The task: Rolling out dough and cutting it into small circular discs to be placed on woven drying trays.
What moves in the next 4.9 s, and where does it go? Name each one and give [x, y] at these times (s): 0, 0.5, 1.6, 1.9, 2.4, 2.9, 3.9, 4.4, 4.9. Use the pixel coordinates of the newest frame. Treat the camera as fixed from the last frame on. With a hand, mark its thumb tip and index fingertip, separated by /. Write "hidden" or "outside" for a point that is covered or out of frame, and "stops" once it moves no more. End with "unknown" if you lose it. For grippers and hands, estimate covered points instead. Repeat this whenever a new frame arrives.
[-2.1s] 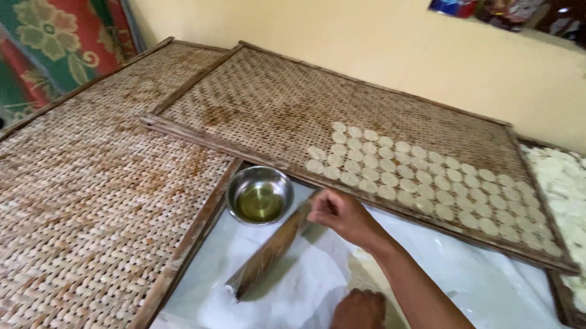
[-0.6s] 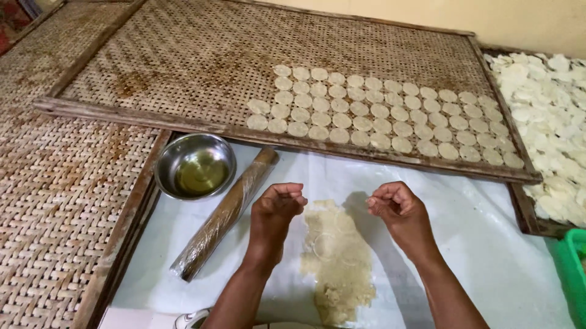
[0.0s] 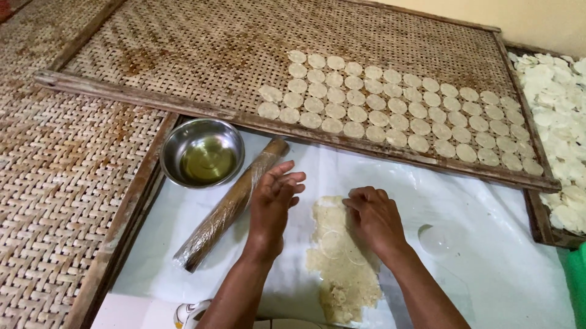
small translucent plastic cutter cup: [436, 239] [436, 239] [436, 239] [436, 239] [436, 239] [436, 239] [415, 220] [322, 210] [315, 212]
left hand: [292, 183]/[291, 165] [304, 194]/[307, 177] [302, 208]/[312, 195] [318, 208]/[317, 204] [307, 209]/[305, 215] [308, 207]/[310, 208] [308, 212]/[309, 209] stops
right hand: [354, 214]/[346, 206] [348, 203]/[345, 198] [353, 300]/[345, 284] [359, 294]/[344, 267] [375, 282]/[360, 262] [399, 262]/[387, 238] [411, 233]/[413, 205] [334, 223]/[322, 194] [333, 225]/[321, 198]

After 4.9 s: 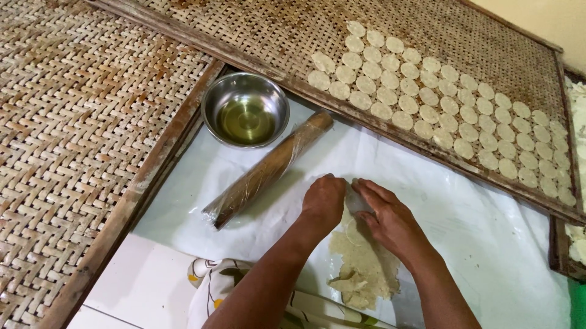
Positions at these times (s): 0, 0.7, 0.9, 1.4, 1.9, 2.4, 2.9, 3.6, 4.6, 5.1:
small translucent plastic cutter cup: [356, 200] [352, 198] [353, 197] [451, 223] [462, 252] stops
thin round dough disc: hidden hidden hidden [360, 206] [360, 206] [360, 206] hidden hidden [364, 187] [359, 181]
left hand: [334, 198]/[339, 196] [334, 203]/[338, 194] [334, 206]/[337, 195] [329, 190]/[337, 182] [330, 212]/[338, 202] [321, 232]/[336, 224] [312, 204]/[332, 198] [315, 204]/[335, 196] [338, 181]/[341, 160] [342, 174]/[346, 169]
right hand: [362, 217]/[356, 185] [362, 213]/[355, 183] [360, 212]/[356, 183] [445, 231]/[454, 206] [451, 234]/[456, 216] [380, 219]/[376, 211] [363, 214]/[363, 211] [363, 215]/[361, 211] [379, 180]/[372, 171] [378, 179]/[367, 173]

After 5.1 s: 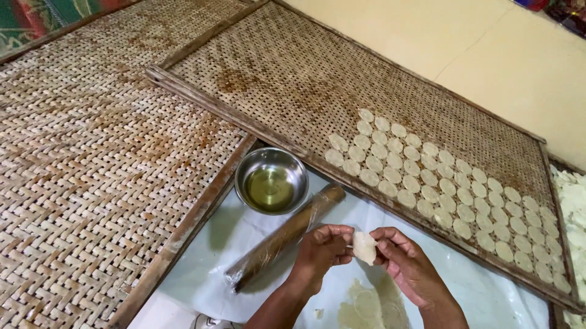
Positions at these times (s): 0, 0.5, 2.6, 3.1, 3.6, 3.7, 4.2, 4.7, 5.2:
thin round dough disc: [364, 247] [354, 245] [345, 127] [346, 125] [348, 130] stops
right hand: [382, 245]/[372, 238] [382, 241]/[358, 230] [356, 123]/[350, 118] [354, 123]/[349, 118] [373, 141]/[377, 139] [390, 168]/[401, 172] [407, 298]/[408, 296] [394, 297]/[397, 288] [403, 291]/[400, 283]

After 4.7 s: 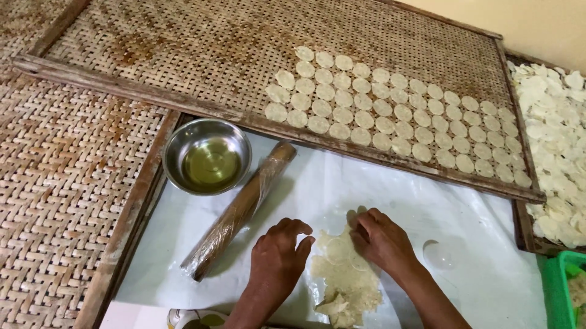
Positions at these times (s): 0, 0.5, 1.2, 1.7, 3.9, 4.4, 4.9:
thin round dough disc: hidden hidden [373, 210] [336, 221] [280, 47] [281, 53] [283, 61]
left hand: [307, 242]/[307, 236] [308, 243]/[306, 237] [308, 242]/[308, 238] [306, 216]/[315, 204] unknown
right hand: [355, 236]/[357, 226] [363, 228]/[359, 222] [383, 209]/[382, 209] [351, 215]/[347, 217] [295, 50]/[293, 40] [297, 54]/[292, 52] [307, 51]/[298, 41]

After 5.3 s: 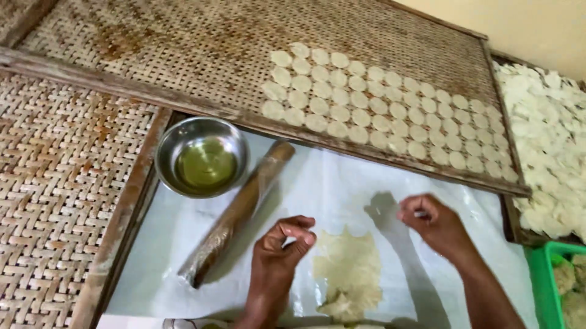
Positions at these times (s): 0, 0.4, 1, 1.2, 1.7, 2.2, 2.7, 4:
thin round dough disc: [363, 255] hidden hidden hidden [367, 265] [366, 264] [387, 252] [358, 270]
left hand: [313, 241]/[307, 246] [310, 236]/[324, 242] [321, 239]/[327, 236] [323, 240]/[328, 237] [328, 246]/[331, 239] [330, 248]/[333, 241] [329, 249]/[334, 239] [346, 258]/[339, 229]
right hand: [399, 213]/[407, 218] [374, 275]/[373, 271] [363, 273]/[360, 262] [362, 273]/[357, 262] [377, 272]/[361, 267] [359, 272]/[361, 260] [397, 250]/[389, 243] [361, 273]/[355, 269]

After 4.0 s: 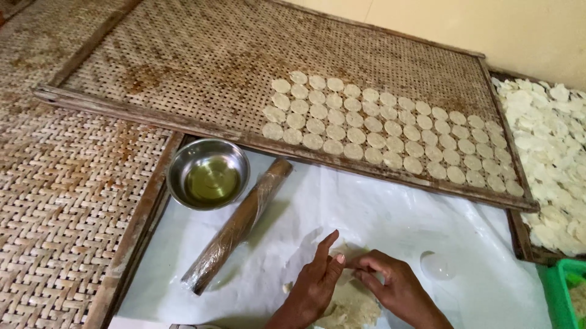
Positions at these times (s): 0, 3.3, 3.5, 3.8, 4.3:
thin round dough disc: [349, 267] [284, 68] stops
right hand: [358, 277]/[353, 273] [309, 73]/[304, 66] [338, 109]/[340, 101] [399, 229]/[405, 233] [367, 290]/[364, 280]

